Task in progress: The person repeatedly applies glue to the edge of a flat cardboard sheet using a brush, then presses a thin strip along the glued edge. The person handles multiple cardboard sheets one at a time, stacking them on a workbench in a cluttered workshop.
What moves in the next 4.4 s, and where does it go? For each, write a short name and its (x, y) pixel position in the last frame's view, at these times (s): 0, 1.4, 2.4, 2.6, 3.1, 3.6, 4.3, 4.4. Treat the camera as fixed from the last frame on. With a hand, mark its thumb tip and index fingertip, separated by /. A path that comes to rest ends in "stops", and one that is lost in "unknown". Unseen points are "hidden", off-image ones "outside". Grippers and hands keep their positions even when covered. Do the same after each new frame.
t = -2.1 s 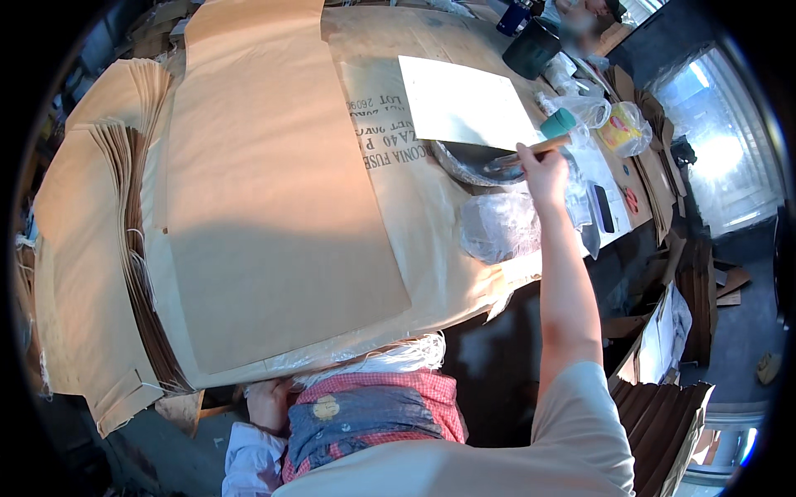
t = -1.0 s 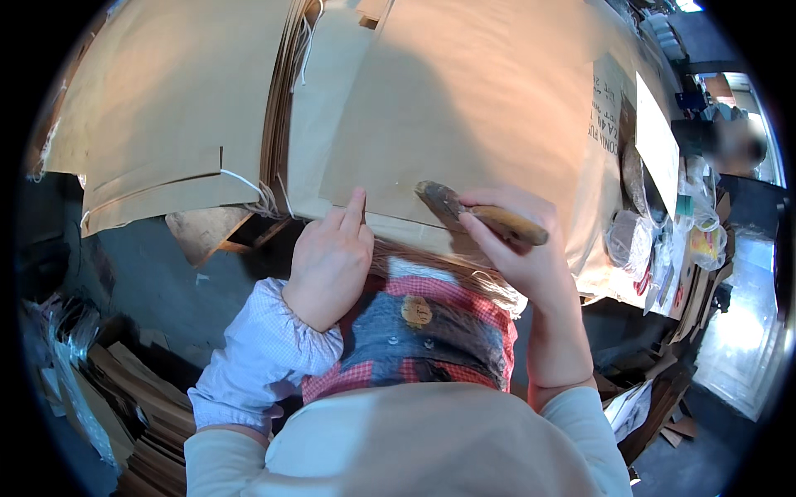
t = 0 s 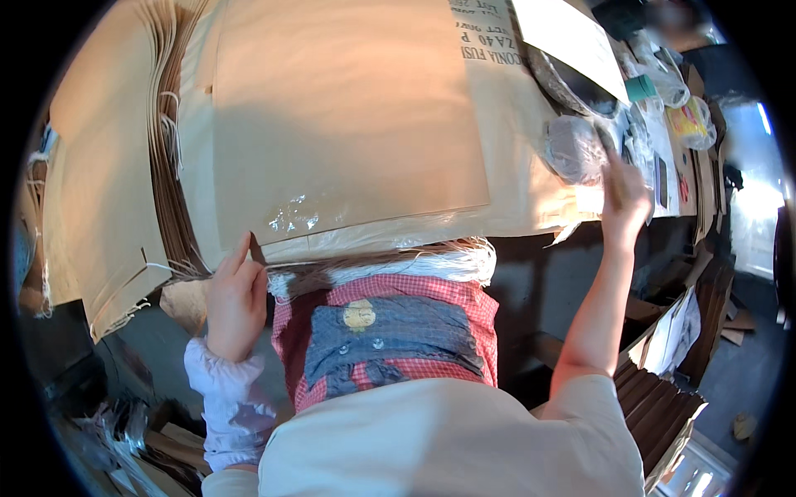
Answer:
wooden-handled glue brush: (612, 162) (597, 179) stops
flat brown paper bag: (348, 106) (339, 86) (332, 92) (342, 87) (334, 52) (318, 48) (99, 171) (103, 166)
white string: hidden (376, 197) (465, 184) (437, 195) (354, 232) (284, 267) (187, 254) (192, 249)
left hand: (258, 276)/(256, 273) (261, 239)/(269, 218) (343, 247)/(323, 186) (298, 240)/(239, 190) (294, 235)/(236, 194) (264, 235)/(263, 236) (88, 302)/(90, 305) (89, 299)/(90, 303)
right hand: (608, 168)/(611, 154) (471, 196)/(484, 183) (344, 236)/(344, 188) (443, 189)/(470, 152) (462, 174)/(482, 157) (509, 189)/(504, 173) (177, 249)/(175, 233) (187, 260)/(183, 240)

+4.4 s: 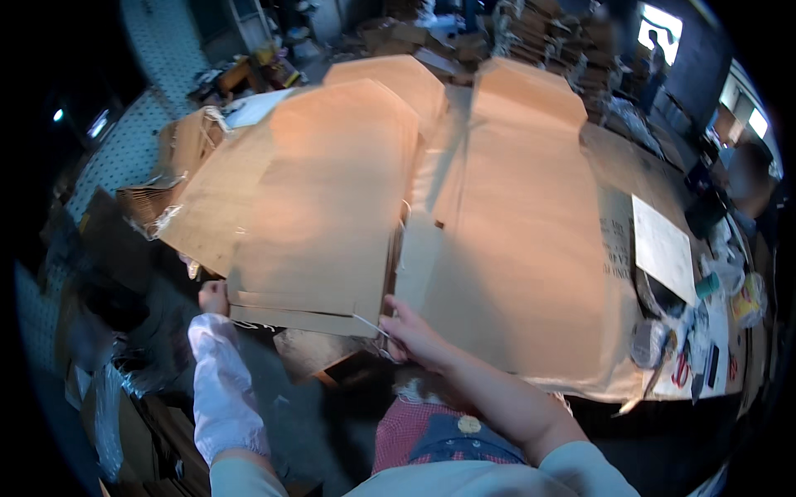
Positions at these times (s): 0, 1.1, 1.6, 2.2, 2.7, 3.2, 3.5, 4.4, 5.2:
wooden-handled glue brush: (655, 369) (688, 298) (698, 287) (513, 348) (579, 355) (672, 344) (662, 361) stops
flat brown paper bag: (520, 242) (520, 242) (520, 242) (520, 242) (520, 242) (520, 242) (520, 242) (520, 242) (516, 277)
white string: hidden hidden hidden (483, 381) (489, 383) (497, 387) (529, 415) (530, 352) hidden
left hand: (222, 278)/(218, 280) (447, 392)/(454, 383) (447, 404)/(457, 397) (442, 378)/(444, 370) (439, 379)/(440, 371) (437, 371)/(436, 370) (468, 409)/(466, 409) (444, 340)/(451, 332) (450, 331)/(444, 327)
right hand: (386, 331)/(380, 315) (687, 291)/(685, 306) (702, 278)/(700, 291) (504, 353)/(506, 343) (573, 349)/(573, 353) (670, 351)/(672, 338) (567, 414)/(566, 399) (586, 362)/(595, 355) (571, 352)/(575, 348)

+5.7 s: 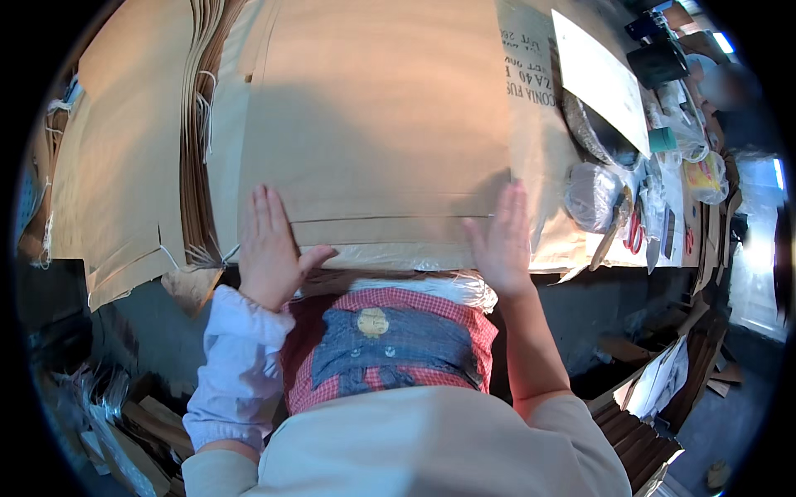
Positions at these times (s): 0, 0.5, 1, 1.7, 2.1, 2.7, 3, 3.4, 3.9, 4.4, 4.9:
wooden-handled glue brush: (612, 227) (612, 227) (612, 227) (612, 227) (621, 215) (646, 155) (652, 151) (649, 164) (340, 227) (409, 224) (576, 202)
flat brown paper bag: (379, 106) (385, 93) (361, 80) (112, 141) (125, 140) stops
white string: hidden hidden (314, 276) (203, 217) (176, 244) stops
white string: hidden hidden hidden hidden hidden hidden hidden (371, 293) (345, 276) (345, 274) (359, 273)
left hand: (330, 247)/(278, 189) (287, 241)/(285, 239) (293, 248)/(296, 247) (87, 272)/(90, 272) (183, 283)/(172, 269) (294, 270)/(292, 250) (327, 293)/(330, 284) (320, 314)/(320, 313) (288, 280)/(285, 270) (285, 284)/(284, 273) (275, 283)/(275, 278)
right hand: (461, 223)/(499, 189) (525, 238)/(526, 212) (525, 224)/(517, 213) (192, 212)/(193, 200) (587, 234)/(579, 219) (637, 146)/(636, 152) (648, 139)/(643, 153) (656, 150)/(650, 155) (341, 236)/(335, 219) (421, 214)/(423, 214) (587, 208)/(583, 202)

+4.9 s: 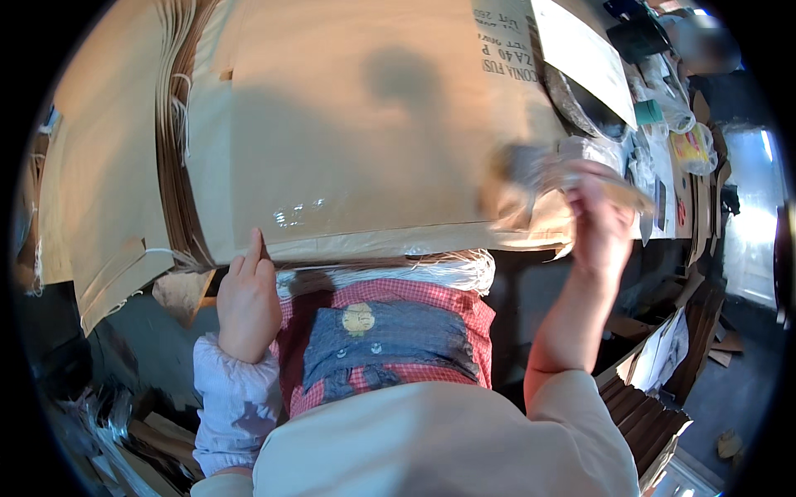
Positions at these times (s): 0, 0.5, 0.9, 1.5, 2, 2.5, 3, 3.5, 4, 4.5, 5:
wooden-handled glue brush: (566, 174) (604, 203) stops
flat brown paper bag: (361, 106) (361, 106) (361, 106) (361, 106) (361, 106) (357, 88) (358, 95) (356, 97) (358, 94) (360, 83) (369, 88)
white string: (348, 265) (338, 352) (317, 344) (373, 202) (379, 203) (390, 203) (387, 205) (376, 204) (453, 188) (478, 197) hidden
left hand: (263, 283)/(262, 278) (256, 350)/(255, 348) (240, 361)/(232, 354) (260, 220)/(258, 216) (259, 223)/(255, 220) (267, 234)/(275, 212) (271, 242)/(283, 218) (288, 263)/(286, 216) (265, 208)/(255, 203) (309, 244)/(247, 188) (281, 250)/(278, 241)
right hand: (578, 179)/(573, 174) (421, 323)/(409, 316) (371, 333)/(353, 289) (476, 197)/(479, 193) (487, 200)/(493, 197) (476, 203)/(491, 191) (477, 205)/(496, 199) (475, 202)/(479, 184) (460, 183)/(470, 174) (453, 204)/(492, 173) (514, 225)/(514, 204)

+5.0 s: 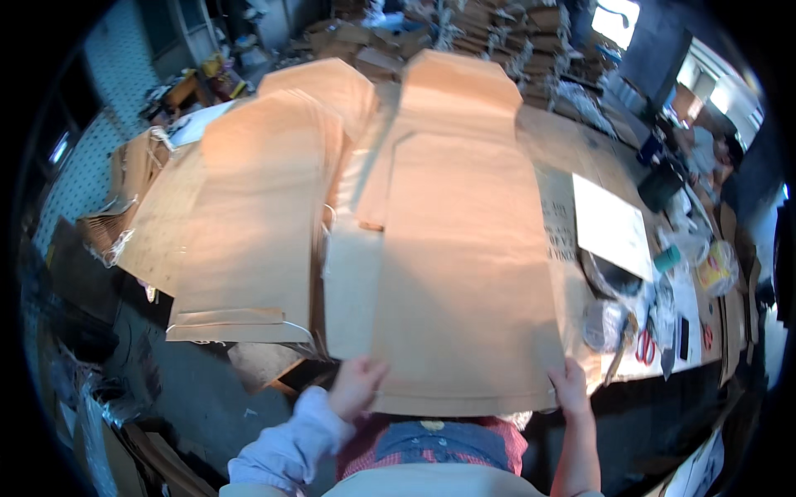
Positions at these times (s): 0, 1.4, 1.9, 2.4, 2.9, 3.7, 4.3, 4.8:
flat brown paper bag: (463, 261) (257, 229) (257, 221) (262, 193) (275, 205) (269, 199) (251, 220) (183, 193)
white string: hidden (310, 381) (317, 379) (307, 340) (301, 359) (276, 360) (289, 367) hidden
stack of stringed paper bags: (267, 217) (270, 224) (274, 217) (276, 195) (287, 209) (279, 208) (259, 223) (192, 195)
stack of stringed paper bags: (326, 84) (326, 84) (326, 84) (326, 84) (326, 84) (354, 85) (283, 88) (249, 130)
left hand: (385, 362)/(382, 355) (196, 241)/(198, 260) (192, 233)/(179, 257) (194, 195)/(179, 210) (215, 194)/(211, 215) (221, 190)/(219, 210) (195, 211)/(194, 235) (215, 231)/(201, 205)
right hand: (552, 371)/(554, 356) (293, 273)/(316, 273) (307, 181)/(321, 178) (321, 161)/(334, 157) (318, 186)/(343, 195) (306, 183)/(333, 179) (292, 214)/(314, 203) (216, 203)/(229, 189)

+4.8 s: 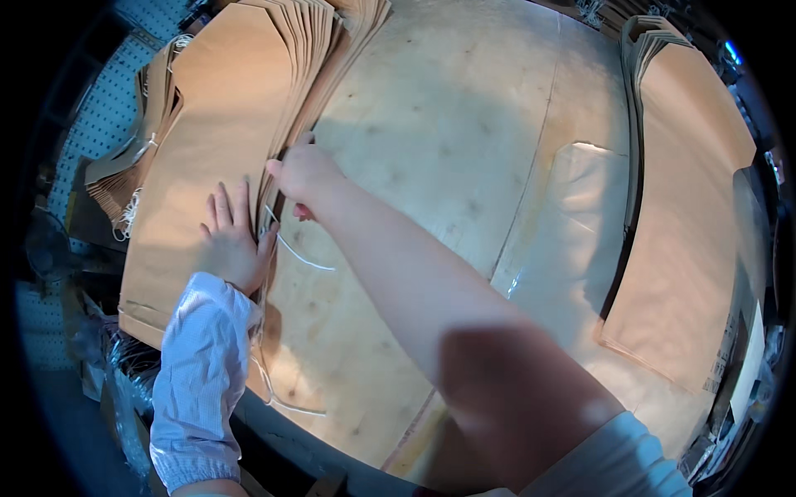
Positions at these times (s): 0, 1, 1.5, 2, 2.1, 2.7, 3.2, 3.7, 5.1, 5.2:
wooden-handled glue brush: (692, 472) (692, 472) (692, 472) (692, 472) (692, 472) (690, 473) (734, 414) (741, 414) outside outside
stack of stringed paper bags: (348, 37) outside outside outside outside outside outside outside hidden hidden
stack of plain brown paper sheets: (684, 211) (693, 235) (703, 302) (675, 432) (671, 426) (694, 401) stops
left hand: (274, 230)/(242, 183) (604, 230)/(586, 227) (602, 310)/(595, 316) outside/(565, 470) (527, 496)/(566, 459) (517, 477)/(522, 469) (528, 496)/(539, 489) outside outside outside
right hand: (274, 178)/(299, 147) (700, 328)/(701, 323) (708, 380)/(696, 376) (616, 496)/(649, 477) (612, 493)/(648, 469) (680, 485)/(690, 474) (735, 412)/(728, 421) (745, 411)/(742, 417) outside outside

